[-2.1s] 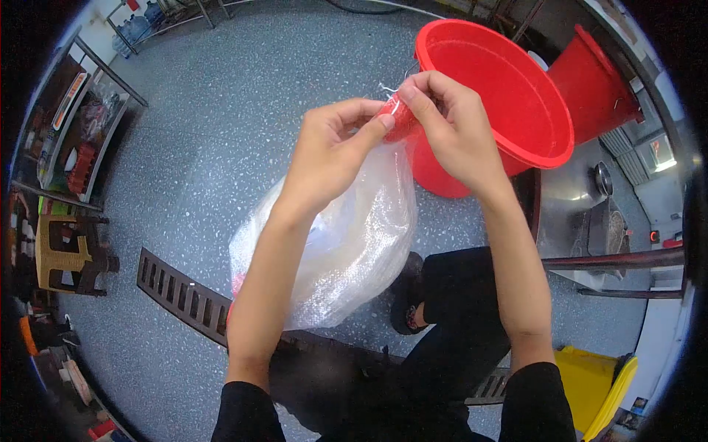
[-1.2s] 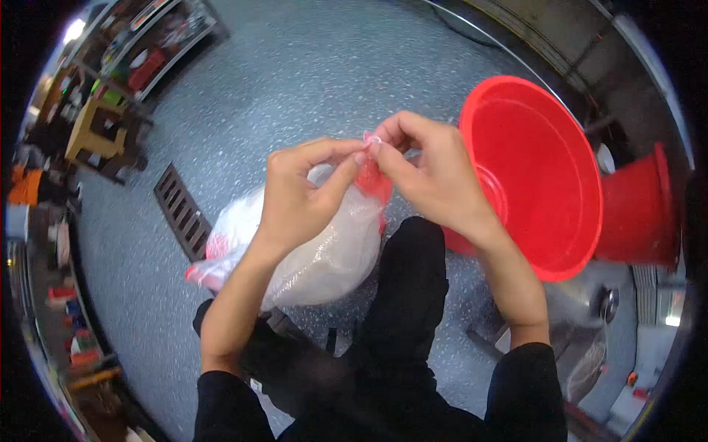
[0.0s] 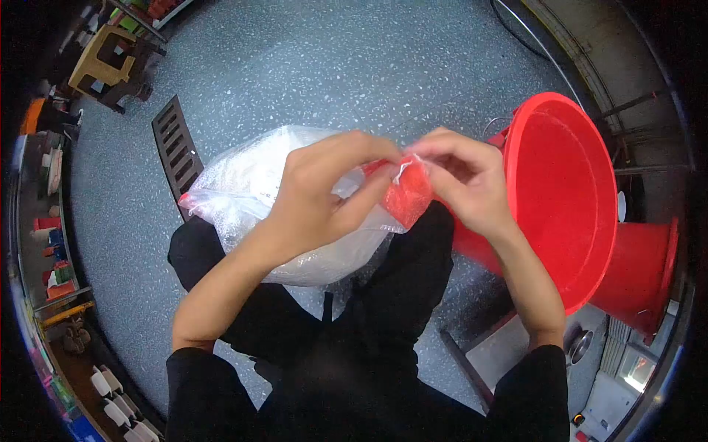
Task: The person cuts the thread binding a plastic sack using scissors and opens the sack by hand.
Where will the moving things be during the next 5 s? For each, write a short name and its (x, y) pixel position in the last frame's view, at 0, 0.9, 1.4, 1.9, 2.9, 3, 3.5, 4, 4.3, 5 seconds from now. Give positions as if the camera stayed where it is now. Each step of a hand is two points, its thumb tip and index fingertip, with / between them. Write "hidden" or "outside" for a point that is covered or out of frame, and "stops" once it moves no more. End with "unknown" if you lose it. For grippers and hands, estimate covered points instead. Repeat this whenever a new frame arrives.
translucent white woven plastic sack: (297, 204) (309, 194) (306, 196) (308, 200) (296, 211) stops
left hand: (386, 174)/(394, 158) (398, 213)/(403, 208) (395, 216)/(399, 210) (388, 208)/(400, 190) (392, 229)/(400, 220) (394, 228)/(400, 219) (394, 233)/(391, 230) (397, 248)/(395, 244) (398, 243)/(398, 239) (393, 259)/(406, 244)
right hand: (418, 170)/(404, 150) (421, 209)/(413, 195) (410, 212)/(412, 201) (425, 196)/(431, 192) (421, 228)/(427, 221) (427, 224)/(432, 216) (425, 233)/(426, 226) (432, 230)/(433, 227) (457, 200)/(459, 199) (431, 234)/(433, 239)

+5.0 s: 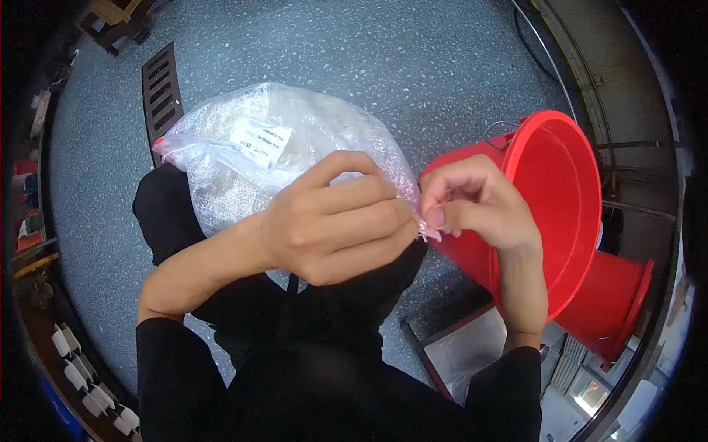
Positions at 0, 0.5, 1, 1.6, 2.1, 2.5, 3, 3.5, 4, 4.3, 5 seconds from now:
left hand: (386, 238)/(405, 223) (383, 237)/(401, 221) (396, 214)/(404, 202) (394, 204)/(406, 193) (386, 211)/(399, 205) (378, 222)/(389, 217) (374, 248)/(388, 236) (369, 241)/(389, 223) (370, 246)/(370, 231) (371, 244)/(382, 235) (370, 240)/(384, 228)
right hand: (432, 217)/(432, 223) (445, 219)/(434, 213) (488, 161)/(483, 187) (438, 188)/(435, 186) (445, 197)/(438, 200) (430, 223)/(421, 215) (422, 235)/(424, 222) (423, 226)/(427, 217) (417, 224)/(419, 210) (441, 198)/(449, 183) (420, 227)/(419, 218)

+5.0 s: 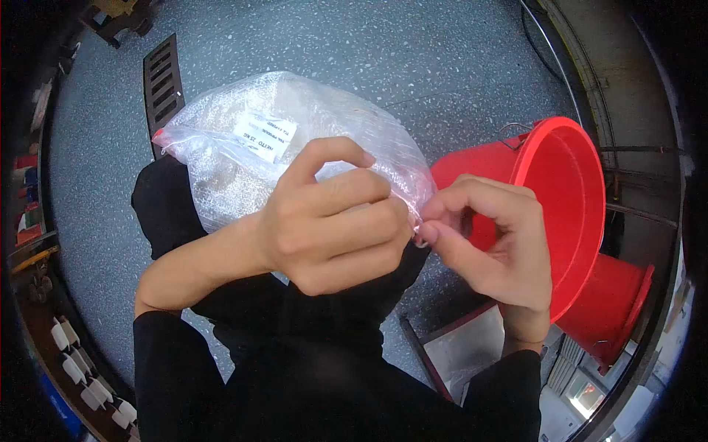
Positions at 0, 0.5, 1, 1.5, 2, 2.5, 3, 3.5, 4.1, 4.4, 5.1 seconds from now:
left hand: (379, 239)/(395, 228) (380, 236)/(402, 224) (382, 240)/(398, 233) (381, 235)/(399, 233) (377, 247)/(396, 243) (383, 233)/(388, 231) (387, 209)/(397, 214) (385, 216)/(405, 220) (380, 218)/(405, 219) (380, 219)/(402, 223) (379, 217)/(398, 220)
right hand: (432, 227)/(431, 218) (431, 224)/(436, 217) (413, 225)/(424, 217) (455, 215)/(448, 213) (420, 226)/(423, 232) (448, 196)/(443, 183) (434, 214)/(423, 201) (425, 210)/(429, 203) (423, 215)/(423, 205) (427, 217)/(424, 205) (432, 200)/(432, 182)

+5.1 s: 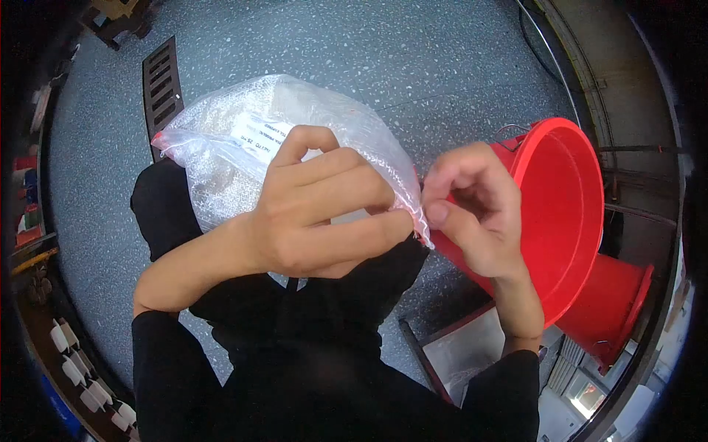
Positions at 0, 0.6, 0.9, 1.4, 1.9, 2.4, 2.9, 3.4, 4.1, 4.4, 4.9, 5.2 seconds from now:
right hand: (428, 202)/(428, 183) (416, 214)/(412, 191) (422, 217)/(418, 212) (428, 209)/(426, 193) (425, 210)/(422, 203) (420, 207)/(415, 195) (420, 209)/(416, 196) (427, 207)/(414, 197) (424, 216)/(412, 205) (434, 204)/(435, 197) (426, 220)/(419, 201) (436, 198)/(436, 185)

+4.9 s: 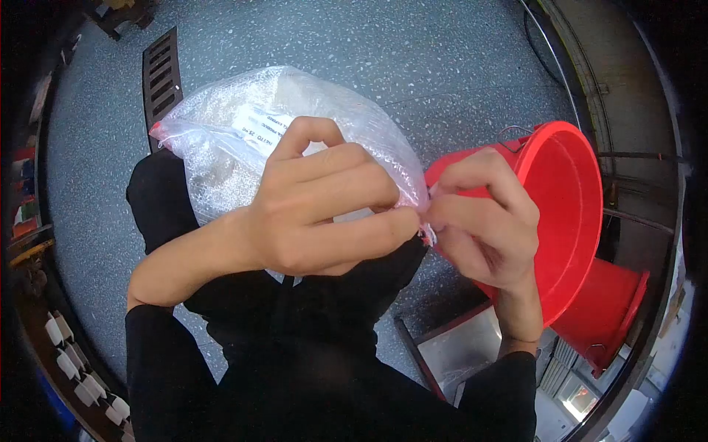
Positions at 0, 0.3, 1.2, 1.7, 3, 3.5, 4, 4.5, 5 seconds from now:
left hand: (381, 213)/(396, 218) (388, 219)/(399, 217) (386, 222)/(404, 222) (376, 216)/(414, 212) (380, 227)/(411, 220) (375, 228)/(409, 222) (385, 219)/(409, 219) (374, 229)/(409, 226) (382, 220)/(407, 220)
right hand: (432, 220)/(427, 200) (443, 198)/(444, 185) (447, 194)/(441, 186) (447, 188)/(438, 180) (436, 215)/(432, 209) (431, 220)/(439, 211) (443, 210)/(439, 196) (445, 199)/(452, 189) (433, 211)/(428, 199)

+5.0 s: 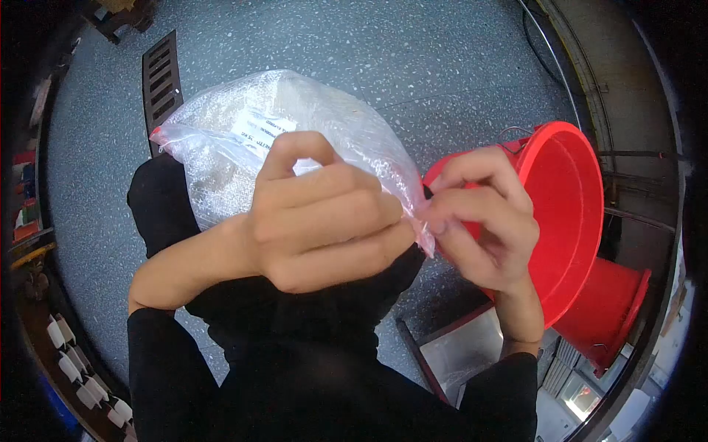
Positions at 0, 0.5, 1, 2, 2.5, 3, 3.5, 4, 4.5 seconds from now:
translucent white woven plastic sack: (287, 159) (289, 162) (289, 163) (288, 168) (290, 171) stops
left hand: (380, 227)/(404, 228) (385, 218)/(407, 213) (391, 208)/(412, 196) (404, 231)/(390, 205) (414, 220)/(415, 199) (406, 224)/(401, 217) (418, 219)/(413, 221) (433, 231)/(433, 227) (429, 235)/(426, 226)
right hand: (430, 218)/(424, 206) (435, 216)/(432, 200) (461, 175)/(451, 171) (476, 178)/(467, 170) (470, 195)/(464, 188) (485, 174)/(473, 165) (507, 170)/(495, 155) (505, 174)/(496, 161) (448, 233)/(471, 165)

